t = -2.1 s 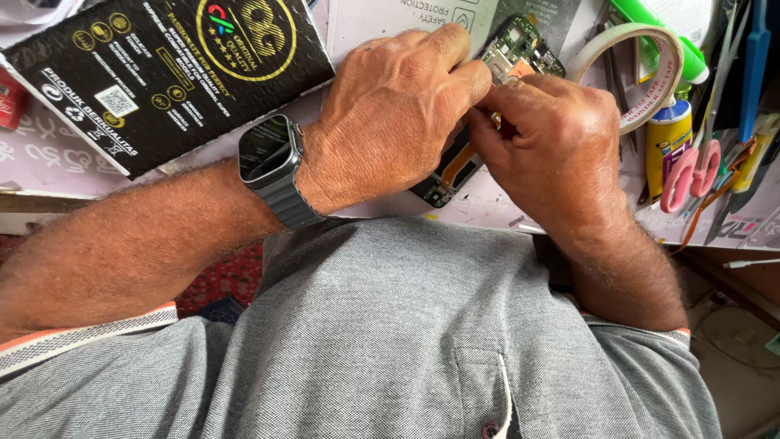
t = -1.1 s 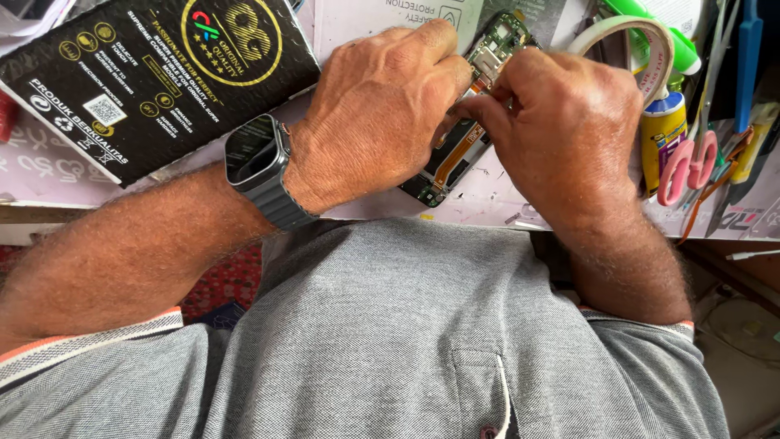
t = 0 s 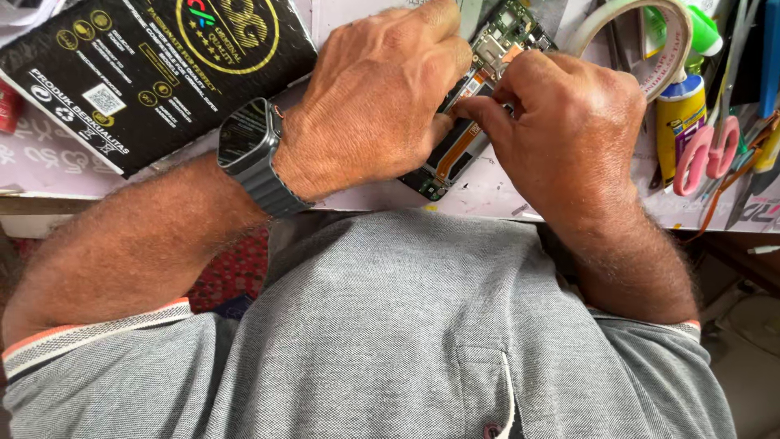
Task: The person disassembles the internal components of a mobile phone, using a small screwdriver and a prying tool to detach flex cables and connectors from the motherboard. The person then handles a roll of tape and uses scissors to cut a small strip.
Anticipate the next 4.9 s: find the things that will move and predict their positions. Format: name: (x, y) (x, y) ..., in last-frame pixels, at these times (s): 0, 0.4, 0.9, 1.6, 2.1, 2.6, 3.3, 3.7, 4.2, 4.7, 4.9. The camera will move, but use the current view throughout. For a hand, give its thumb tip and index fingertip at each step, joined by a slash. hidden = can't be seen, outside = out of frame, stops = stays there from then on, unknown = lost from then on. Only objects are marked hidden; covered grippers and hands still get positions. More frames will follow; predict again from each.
left hand: (455, 110)/(449, 72) (451, 115)/(450, 71) (446, 101)/(446, 77) (456, 101)/(448, 76) (449, 96)/(446, 70) (446, 91)/(445, 70) (446, 88)/(445, 70) (444, 73)/(445, 49) (454, 100)/(449, 0) (453, 84)/(447, 65) (459, 87)/(435, 82)
right hand: (455, 105)/(512, 100) (462, 105)/(511, 98) (463, 107)/(514, 103) (465, 111)/(515, 104) (454, 118)/(508, 114) (454, 94)/(502, 100) (521, 135)/(560, 139) (509, 160)/(532, 139) (484, 155)/(527, 110) (475, 149)/(519, 103) (475, 148)/(520, 99)

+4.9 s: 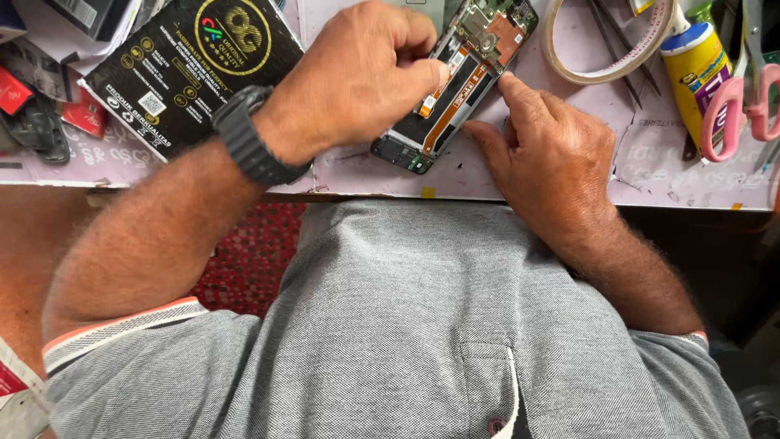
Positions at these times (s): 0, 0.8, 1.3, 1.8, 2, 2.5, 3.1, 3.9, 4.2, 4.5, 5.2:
opened smartphone with exposed circuit board: (457, 77) (475, 41) (477, 34) (481, 39) (482, 38) (487, 42) (488, 39) (491, 32) (494, 32) (493, 33) (488, 44)
left hand: (436, 71)/(418, 70) (452, 57)/(466, 0) (454, 53)/outside (461, 67)/(455, 11) (460, 69)/(454, 12) (462, 72)/(459, 6) (455, 73)/(454, 17) (454, 88)/(457, 7) (452, 88)/(461, 0) (448, 85)/(460, 5) (454, 84)/(452, 21)
right hand: (466, 130)/(502, 78) (506, 86)/(522, 27) (471, 105)/outside (467, 99)/(503, 14) (464, 98)/(502, 19) (466, 98)/(499, 19) (466, 98)/(500, 23) (467, 94)/(495, 15) (463, 95)/(489, 21) (477, 94)/(488, 25) (485, 84)/(481, 40)

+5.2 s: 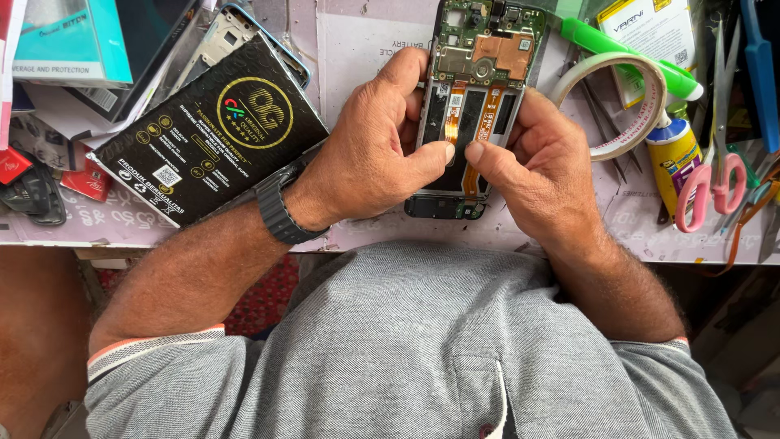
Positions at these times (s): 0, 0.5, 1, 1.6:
left hand: (446, 145)/(443, 88) (447, 149)/(443, 88) (456, 141)/(449, 87) (464, 153)/(463, 84)
right hand: (475, 147)/(470, 103) (469, 151)/(470, 102) (503, 133)/(528, 101) (710, 151)/(730, 146)

